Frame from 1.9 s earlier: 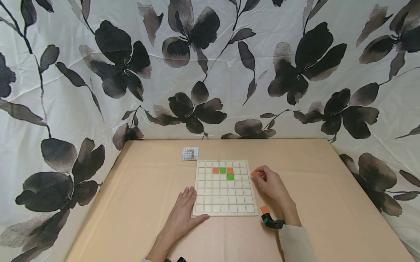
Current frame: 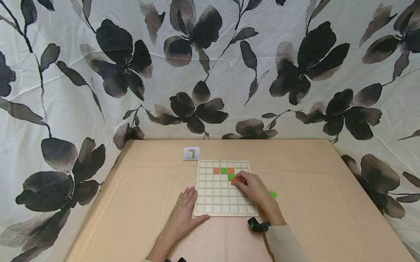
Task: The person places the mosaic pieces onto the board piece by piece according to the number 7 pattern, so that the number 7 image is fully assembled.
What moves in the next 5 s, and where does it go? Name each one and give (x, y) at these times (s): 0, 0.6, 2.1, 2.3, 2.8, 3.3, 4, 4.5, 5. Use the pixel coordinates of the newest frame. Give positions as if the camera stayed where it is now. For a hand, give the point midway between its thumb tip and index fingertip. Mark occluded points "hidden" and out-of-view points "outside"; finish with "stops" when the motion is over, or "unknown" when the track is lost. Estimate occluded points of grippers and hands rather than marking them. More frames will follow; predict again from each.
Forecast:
right hand: (233, 183) (232, 185) (231, 186) (231, 186) (232, 186) (233, 185) (236, 184) (239, 183) (245, 183)

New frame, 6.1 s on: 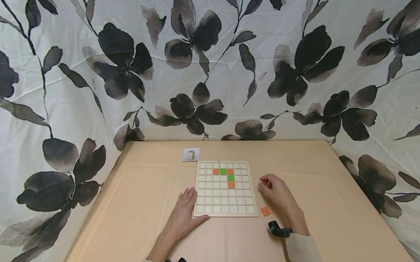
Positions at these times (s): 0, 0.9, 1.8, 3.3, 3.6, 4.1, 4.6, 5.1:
green mosaic tile: (272, 195) (272, 195) (272, 193) (272, 190) (271, 190) stops
right hand: (260, 184) (267, 190) (269, 195) (269, 193) (269, 191) (269, 189) stops

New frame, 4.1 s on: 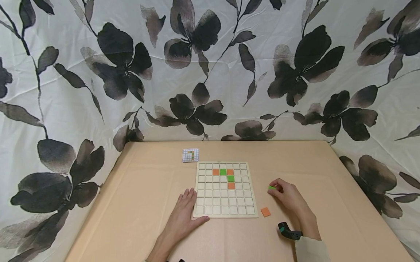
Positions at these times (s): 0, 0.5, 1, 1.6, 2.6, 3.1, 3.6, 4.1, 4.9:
green mosaic tile: (272, 188) (271, 189) (270, 189) (267, 187) (255, 184) (250, 184) (245, 186) (242, 188) (236, 190)
right hand: (269, 190) (270, 190) (270, 189) (268, 188) (255, 184) (250, 186) (245, 187) (242, 188) (236, 191)

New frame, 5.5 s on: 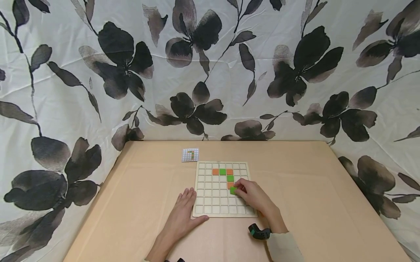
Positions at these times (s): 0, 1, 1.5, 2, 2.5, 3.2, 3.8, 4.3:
right hand: (233, 191) (231, 193) (231, 195) (231, 194) (234, 193) (242, 193) (249, 198) (254, 204)

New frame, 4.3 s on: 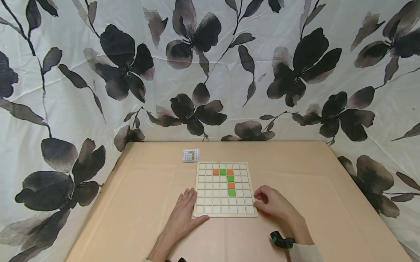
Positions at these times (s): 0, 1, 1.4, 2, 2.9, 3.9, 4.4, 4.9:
orange mosaic tile: (264, 213) (264, 213) (263, 213) (264, 211) (265, 206) (254, 196) (245, 196) (237, 198)
right hand: (255, 202) (260, 216) (261, 216) (261, 215) (260, 209) (252, 197) (244, 198) (236, 200)

